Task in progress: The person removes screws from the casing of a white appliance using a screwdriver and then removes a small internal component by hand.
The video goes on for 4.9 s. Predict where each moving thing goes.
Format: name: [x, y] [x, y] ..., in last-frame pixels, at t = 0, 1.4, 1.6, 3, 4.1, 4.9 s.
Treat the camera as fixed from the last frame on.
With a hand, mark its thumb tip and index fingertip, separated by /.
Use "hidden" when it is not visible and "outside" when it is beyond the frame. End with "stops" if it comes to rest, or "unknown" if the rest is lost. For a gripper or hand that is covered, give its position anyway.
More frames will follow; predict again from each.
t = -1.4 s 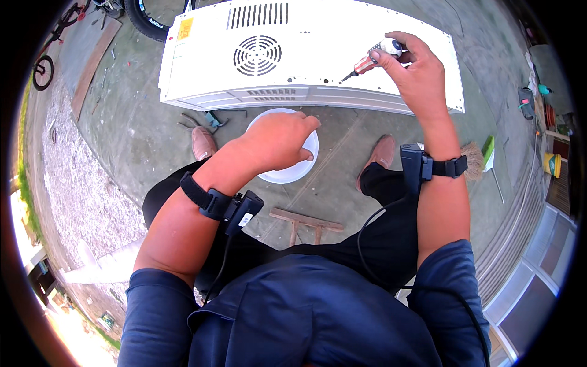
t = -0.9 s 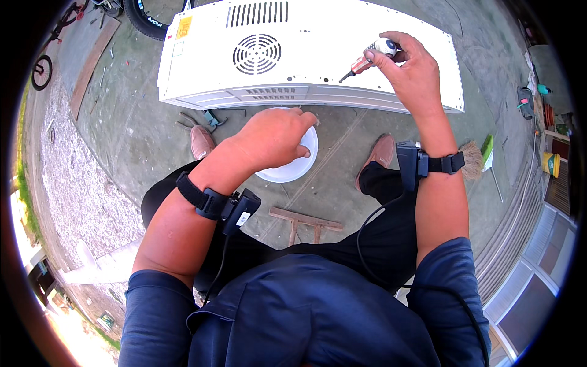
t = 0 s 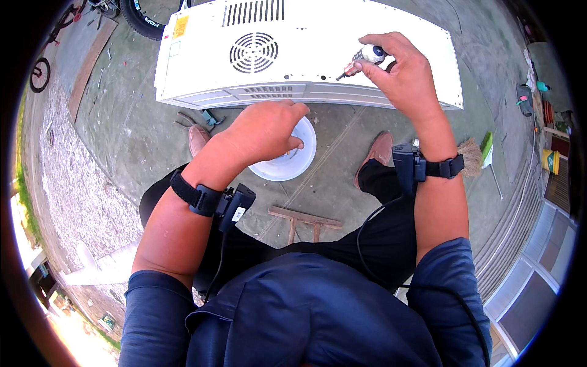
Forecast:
left hand: [293, 141]/[301, 115] [359, 78]/[353, 62] [360, 73]/[351, 55] [354, 74]/[352, 54] [363, 79]/[354, 64] [362, 81]/[355, 63]
right hand: [361, 63]/[368, 41] [363, 74]/[368, 50] [362, 69]/[374, 50] [366, 69]/[370, 44] [364, 75]/[368, 49] [367, 73]/[368, 49]

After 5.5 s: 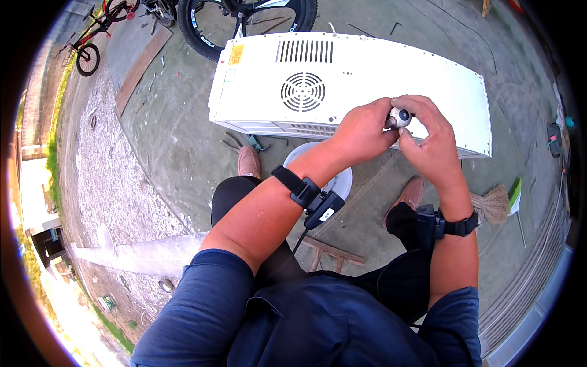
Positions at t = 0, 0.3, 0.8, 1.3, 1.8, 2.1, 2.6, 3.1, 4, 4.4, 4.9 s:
screwdriver with stars-and-stripes handle: [397, 118] [397, 116] [400, 116] [398, 117] [396, 115] [398, 119] [398, 117] [392, 113] [318, 88] [314, 100] [412, 117]
left hand: [393, 132]/[391, 111] [395, 131]/[391, 113] [396, 132]/[392, 109] [396, 130]/[392, 109] [395, 131]/[392, 110] [392, 132]/[391, 111] [394, 132]/[389, 113] [396, 128]/[388, 109] [323, 69]/[323, 77] [326, 97]/[321, 89] [419, 121]/[414, 97]
right hand: [401, 127]/[401, 103] [404, 128]/[402, 102] [409, 130]/[404, 102] [397, 124]/[402, 103] [400, 129]/[402, 102] [398, 132]/[400, 104] [400, 128]/[403, 101] [403, 126]/[407, 98] [359, 155]/[361, 154] [396, 132]/[396, 117] [484, 140]/[480, 127]

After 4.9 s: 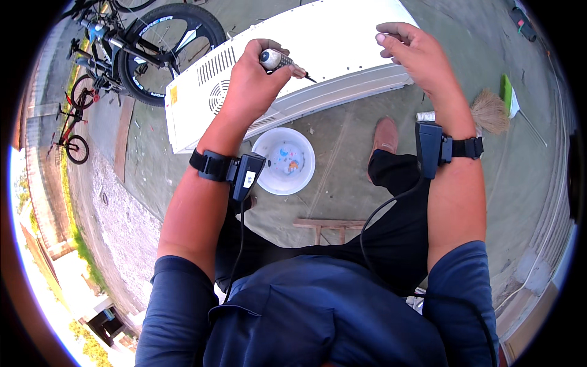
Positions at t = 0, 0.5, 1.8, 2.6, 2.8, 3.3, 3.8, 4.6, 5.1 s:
screwdriver with stars-and-stripes handle: [284, 66] [299, 61] [298, 60] [303, 59] [303, 58] [312, 58] [313, 52] [314, 43] [322, 45]
left hand: [291, 64]/[278, 49] [305, 60]/[291, 46] [299, 55]/[286, 43] [299, 58]/[297, 46] [298, 59]/[296, 47] [316, 55]/[305, 41] [323, 49]/[304, 40] [301, 43]/[302, 35] [310, 41]/[313, 31]
right hand: [378, 37]/[378, 29] [403, 34]/[400, 26] [407, 34]/[404, 29] [405, 34]/[401, 29] [406, 34]/[402, 28] [381, 39]/[382, 30] [312, 66]/[317, 54] [302, 58]/[314, 51] [306, 56]/[319, 49]

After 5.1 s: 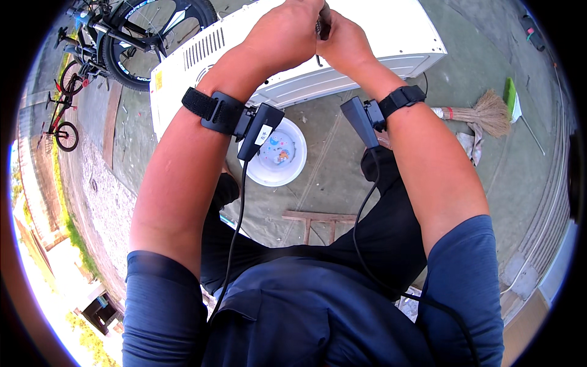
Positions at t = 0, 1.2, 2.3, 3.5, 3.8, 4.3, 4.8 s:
screwdriver with stars-and-stripes handle: [322, 28] [314, 33] [317, 34] [319, 33] [316, 33] stops
left hand: [308, 24]/[313, 13] [313, 35]/[312, 15] [332, 34]/[312, 18] [323, 37]/[312, 22] [330, 41]/[320, 21] [307, 31]/[300, 21] [319, 35]/[316, 16]
right hand: [302, 40]/[317, 33] [307, 48]/[307, 36] [304, 47]/[310, 32] [305, 49]/[305, 29] [304, 46]/[303, 31] [301, 54]/[305, 35] [310, 52]/[311, 38]

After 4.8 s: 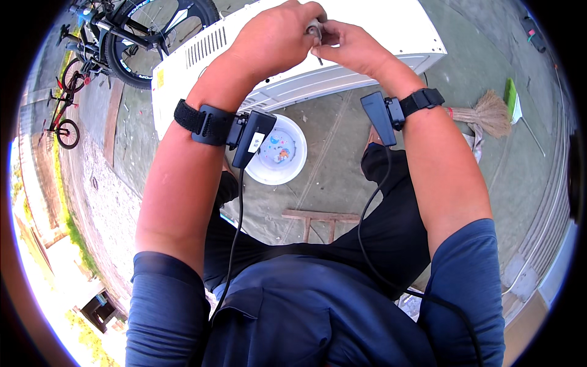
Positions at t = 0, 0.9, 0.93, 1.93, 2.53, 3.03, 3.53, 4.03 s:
screwdriver with stars-and-stripes handle: [316, 35] [225, 61] [224, 62] [347, 26] [346, 26] [361, 33] [357, 29] [356, 26]
left hand: [321, 35]/[318, 16] [202, 37]/[196, 40] [202, 37]/[196, 40] [348, 19]/[340, 1] [345, 20]/[342, 4] [359, 28]/[345, 16] [363, 35]/[354, 18] [353, 30]/[350, 15]
right hand: [311, 51]/[312, 37] [284, 123]/[283, 116] [283, 122]/[282, 113] [337, 35]/[342, 25] [337, 37]/[343, 27] [339, 43]/[349, 31] stops

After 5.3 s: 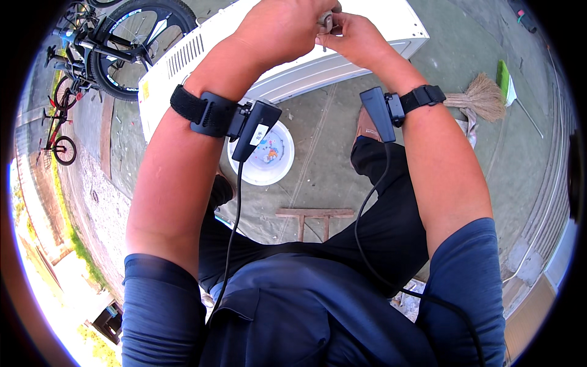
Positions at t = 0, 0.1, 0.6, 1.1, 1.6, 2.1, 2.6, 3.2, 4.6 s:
screwdriver with stars-and-stripes handle: [327, 24] [326, 17] [325, 24] [324, 15] [322, 21] [318, 24] [316, 23] [313, 29] [241, 29]
left hand: [329, 27]/[324, 13] [319, 24]/[318, 12] [328, 26]/[323, 10] [328, 23]/[316, 8] [331, 29]/[317, 9] [326, 29]/[316, 10] [312, 33]/[301, 13] [326, 28]/[306, 13] [234, 15]/[214, 22]
right hand: [312, 41]/[319, 29] [312, 42]/[320, 29] [313, 40]/[320, 29] [312, 41]/[319, 28] [312, 43]/[318, 29] [312, 43]/[317, 31] [329, 52]/[329, 37] [334, 57]/[333, 46] [279, 113]/[279, 108]

